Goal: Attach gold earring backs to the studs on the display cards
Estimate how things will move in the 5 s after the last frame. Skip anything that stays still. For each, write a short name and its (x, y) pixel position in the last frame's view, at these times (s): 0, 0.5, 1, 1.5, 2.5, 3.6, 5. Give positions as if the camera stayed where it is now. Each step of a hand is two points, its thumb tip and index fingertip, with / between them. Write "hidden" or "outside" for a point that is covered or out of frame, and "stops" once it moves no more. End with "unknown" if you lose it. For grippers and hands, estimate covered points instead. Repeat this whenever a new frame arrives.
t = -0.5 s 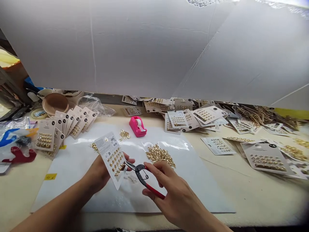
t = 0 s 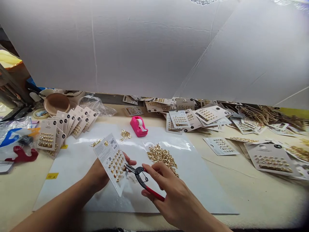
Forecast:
white display card with gold earrings: (112, 163) (113, 166) (105, 143) (94, 141) (96, 139) (100, 142) (118, 158)
red-handled pliers: (143, 179) (142, 179) (178, 145) (182, 148) (186, 154) stops
left hand: (123, 160)/(127, 159) (124, 162)/(128, 160) (116, 150)/(115, 147) (111, 147)/(107, 139) (112, 146)/(108, 142) (114, 147)/(111, 143) (130, 166)/(133, 161)
right hand: (148, 188)/(141, 167) (150, 188)/(138, 168) (174, 150)/(181, 143) (178, 150)/(175, 145) (130, 164)/(127, 165) (134, 163)/(126, 163) (129, 164)/(134, 164)

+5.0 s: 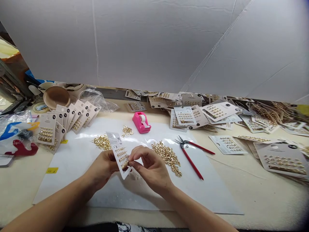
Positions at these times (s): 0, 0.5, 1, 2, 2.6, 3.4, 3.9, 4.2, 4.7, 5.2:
white display card with gold earrings: (119, 154) (119, 154) (119, 156) (124, 160) (120, 138) (105, 123) (100, 124) (100, 124) (104, 126) (112, 129)
left hand: (131, 163)/(134, 158) (132, 163)/(135, 157) (132, 163)/(134, 154) (131, 165)/(135, 160) (123, 151)/(118, 153) (107, 138)/(102, 132) (105, 137)/(100, 133) (105, 137)/(100, 134) (108, 139)/(103, 135) (111, 142)/(106, 139)
right hand: (130, 161)/(136, 162) (131, 161)/(137, 161) (131, 162)/(136, 165) (134, 164)/(132, 160) (146, 148)/(144, 146) (128, 157)/(122, 158) (130, 134)/(127, 137) (125, 135)/(121, 137) (127, 136)/(125, 138) (126, 145)/(123, 146)

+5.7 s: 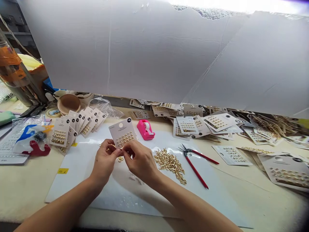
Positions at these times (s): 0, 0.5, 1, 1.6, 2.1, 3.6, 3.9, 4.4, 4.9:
white display card with gold earrings: (124, 134) (127, 135) (141, 149) (137, 157) (121, 158) (117, 153) (117, 152) (118, 153) (121, 157)
red-handled pliers: (195, 160) (195, 160) (195, 160) (195, 160) (195, 160) (181, 190) (179, 186) (178, 185) (169, 187)
left hand: (122, 148)/(119, 143) (122, 150)/(121, 145) (131, 156)/(129, 150) (135, 159)/(132, 157) (135, 159)/(138, 159) (131, 155)/(135, 152) (129, 152)/(135, 152) (127, 152)/(136, 152) (133, 156)/(137, 156)
right hand: (126, 150)/(125, 153) (125, 151)/(123, 152) (138, 151)/(137, 151) (134, 159)/(138, 161) (142, 162)/(139, 162) (186, 201)/(182, 182) (184, 198)/(182, 178) (182, 195)/(181, 177) (171, 197)/(170, 175)

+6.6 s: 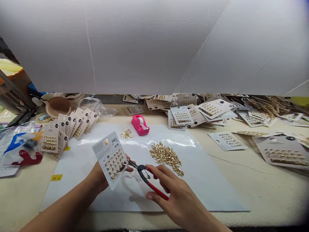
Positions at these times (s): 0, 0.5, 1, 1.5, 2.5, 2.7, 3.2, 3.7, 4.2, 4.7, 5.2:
white display card with gold earrings: (111, 159) (111, 160) (113, 160) (108, 153) (109, 152) (110, 153) (111, 154) (113, 156) (114, 158) (116, 159) (119, 160)
red-handled pliers: (147, 177) (145, 177) (143, 176) (186, 141) (193, 151) stops
left hand: (128, 162)/(129, 158) (130, 161)/(130, 159) (129, 161)/(128, 157) (119, 155)/(123, 152) (118, 152)/(124, 151) (119, 154)/(124, 153) (124, 157)/(127, 156) (128, 161)/(128, 158) (129, 163)/(129, 160) (130, 163)/(128, 159) (127, 163)/(127, 158)
right hand: (150, 189)/(144, 167) (148, 188)/(142, 167) (145, 187)/(139, 167) (182, 147)/(192, 141) (148, 162)/(146, 167) (146, 163)/(144, 163) (131, 156)/(129, 157) (126, 160)/(125, 160) (124, 161)/(124, 162) (125, 160)/(125, 160) (130, 161)/(134, 163)

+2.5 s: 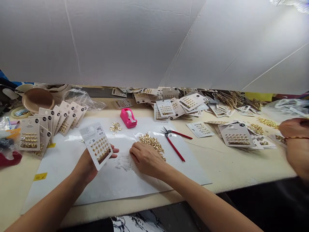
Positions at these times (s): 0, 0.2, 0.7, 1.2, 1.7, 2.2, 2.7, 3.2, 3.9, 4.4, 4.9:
white display card with gold earrings: (97, 146) (98, 147) (99, 148) (101, 150) (102, 151) (105, 152) (108, 153) (105, 152) (111, 151) (109, 156) (110, 158)
left hand: (106, 145)/(112, 144) (107, 147)/(112, 146) (112, 149)/(115, 149) (116, 153)/(117, 150) (117, 154)/(117, 152) (118, 154)/(117, 151) (115, 155)/(116, 151) (118, 155)/(119, 155) (100, 137)/(113, 135) (111, 148)/(110, 143) (112, 148)/(112, 144)
right hand: (135, 153)/(134, 158) (133, 153)/(132, 154) (119, 148)/(118, 149) (115, 152)/(113, 152) (112, 153)/(112, 154) (114, 152)/(113, 152) (118, 153)/(122, 154) (121, 147)/(121, 144) (122, 143)/(123, 143) (120, 151)/(120, 147) (117, 148)/(122, 148)

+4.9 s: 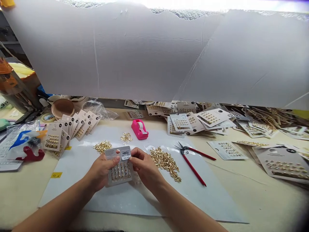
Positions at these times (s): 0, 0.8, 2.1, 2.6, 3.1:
white display card with gold earrings: (119, 166) (117, 173) (117, 176) (90, 169) (120, 190)
left hand: (122, 156)/(122, 153) (123, 159)/(126, 157) (126, 168)/(127, 170) (95, 158)/(97, 152) (123, 176)/(127, 169)
right hand: (127, 157)/(132, 158) (128, 162)/(126, 165) (136, 157)/(131, 160) (159, 189)/(160, 197) (132, 175)/(126, 174)

